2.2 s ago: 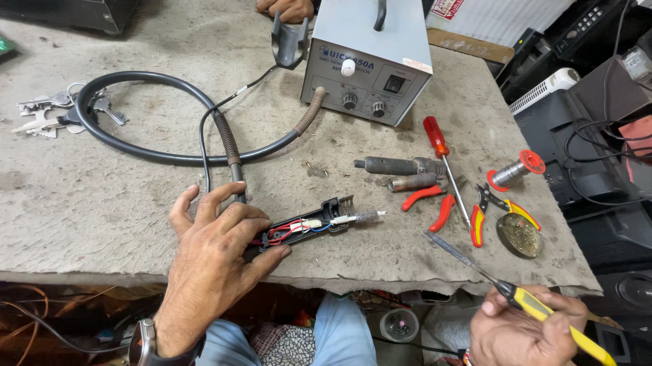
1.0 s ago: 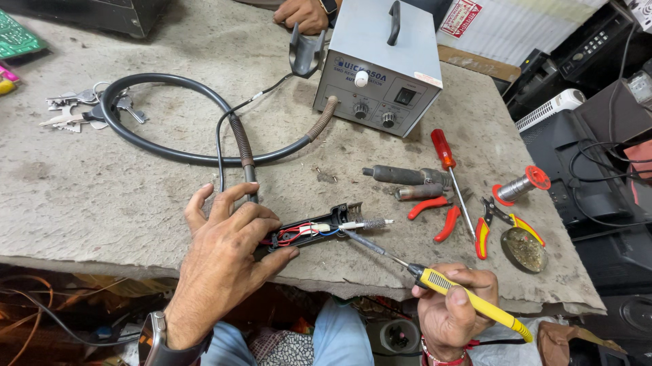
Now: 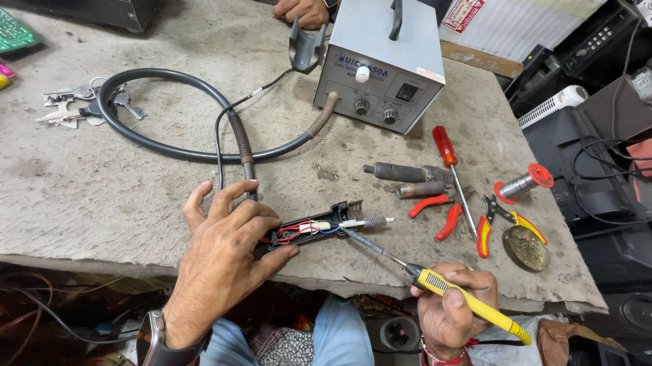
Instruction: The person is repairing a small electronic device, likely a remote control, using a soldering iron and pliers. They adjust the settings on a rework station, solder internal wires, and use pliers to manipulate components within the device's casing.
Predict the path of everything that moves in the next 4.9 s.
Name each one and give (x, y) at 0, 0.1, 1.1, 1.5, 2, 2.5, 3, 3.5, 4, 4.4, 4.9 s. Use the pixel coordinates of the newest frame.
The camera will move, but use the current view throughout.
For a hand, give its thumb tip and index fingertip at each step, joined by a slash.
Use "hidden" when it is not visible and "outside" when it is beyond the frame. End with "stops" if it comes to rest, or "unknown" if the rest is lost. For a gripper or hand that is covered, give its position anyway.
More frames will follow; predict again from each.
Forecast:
yellow soldering iron: (438, 283) (435, 285) (424, 301) (423, 301) (422, 302) (422, 301) (426, 297) (429, 298) (457, 303) (485, 310) outside
left hand: (294, 255)/(278, 227) (294, 255)/(279, 228) (293, 256)/(278, 229) (294, 256)/(278, 230) (293, 255)/(278, 230) (294, 256)/(279, 231) (294, 256)/(278, 230) (293, 256)/(278, 231) (294, 254)/(278, 227) (294, 254)/(278, 228) (275, 248)/(259, 221)
right hand: (455, 292)/(456, 273) (452, 296)/(455, 276) (435, 316)/(447, 294) (434, 315)/(446, 295) (431, 313)/(442, 295) (433, 313)/(445, 293) (440, 313)/(450, 293) (444, 315)/(452, 293) (453, 341)/(480, 312) (452, 322)/(490, 322) outside

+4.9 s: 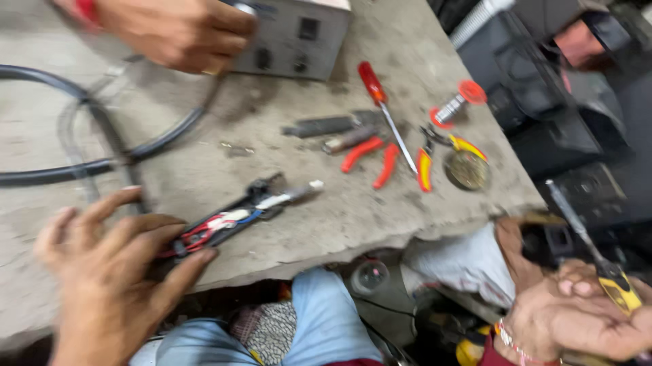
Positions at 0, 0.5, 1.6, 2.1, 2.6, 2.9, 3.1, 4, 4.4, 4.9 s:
yellow soldering iron: (611, 282) (537, 273) (515, 277) (515, 277) (515, 277) (515, 277) (515, 277) hidden hidden hidden
right hand: (651, 314)/(609, 288) (554, 271)/(543, 273) (373, 141)/(314, 148) (385, 168)/(327, 152) (383, 166)/(332, 157) (388, 158)/(338, 158) (376, 144)/(343, 146) (284, 50)/(256, 45) (275, 59)/(266, 36) (274, 58)/(268, 37)

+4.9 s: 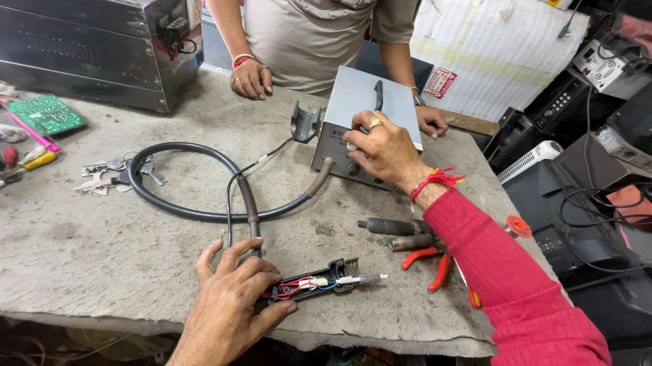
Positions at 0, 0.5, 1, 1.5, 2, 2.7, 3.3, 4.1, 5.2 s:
right hand: (350, 153)/(350, 140) (354, 152)/(355, 140) (366, 154)/(342, 145) (356, 159)/(345, 153) (356, 156)/(343, 150) (352, 162)/(348, 153) (356, 162)/(344, 139) (350, 161)/(349, 151) (428, 219)/(434, 216)

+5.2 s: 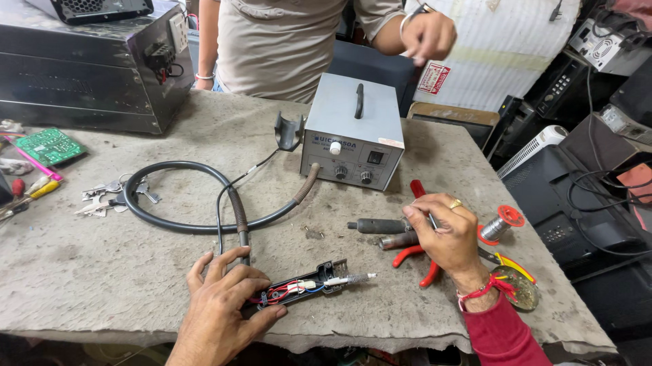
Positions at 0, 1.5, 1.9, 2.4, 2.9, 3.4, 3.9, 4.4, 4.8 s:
right hand: (407, 209)/(413, 206) (406, 218)/(409, 208) (414, 206)/(411, 200) (423, 206)/(414, 207) (423, 203)/(415, 204) (441, 200)/(427, 203) stops

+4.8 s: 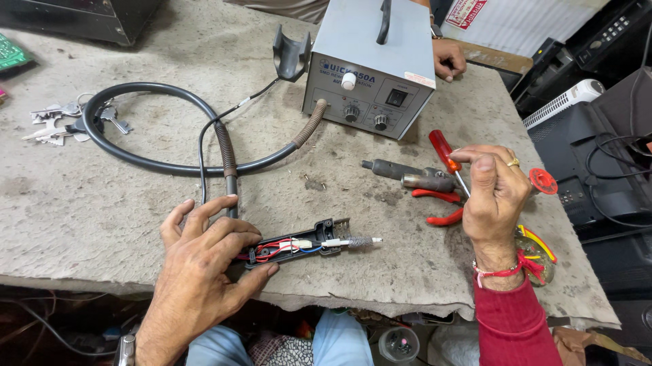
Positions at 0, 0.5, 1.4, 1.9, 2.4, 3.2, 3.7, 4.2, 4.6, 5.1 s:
right hand: (484, 154)/(457, 156) (484, 156)/(457, 157) (578, 246)/(527, 226) (497, 237)/(478, 234) (467, 236)/(446, 225) (439, 224)/(438, 207) (542, 225)/(551, 222) (494, 199)/(499, 191) outside (540, 340)/(525, 335)

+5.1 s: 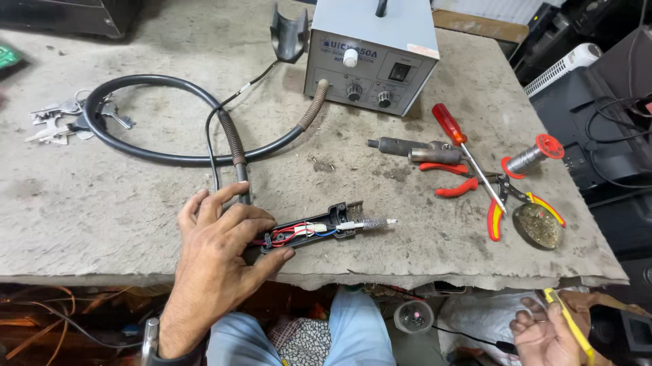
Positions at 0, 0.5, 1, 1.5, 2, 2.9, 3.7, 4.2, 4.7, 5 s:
red-handled needle-nose pliers: (468, 177) (468, 177) (470, 170) (481, 239) (504, 236) (406, 290) (399, 279) stops
right hand: (556, 305)/(540, 301) (444, 324)/(454, 321) (483, 184)/(478, 173) (504, 241)/(530, 197) (512, 244)/(523, 238) (425, 311)/(405, 303) (415, 296)/(395, 299) (414, 299)/(395, 302) (409, 296)/(391, 298) (411, 296)/(392, 298)

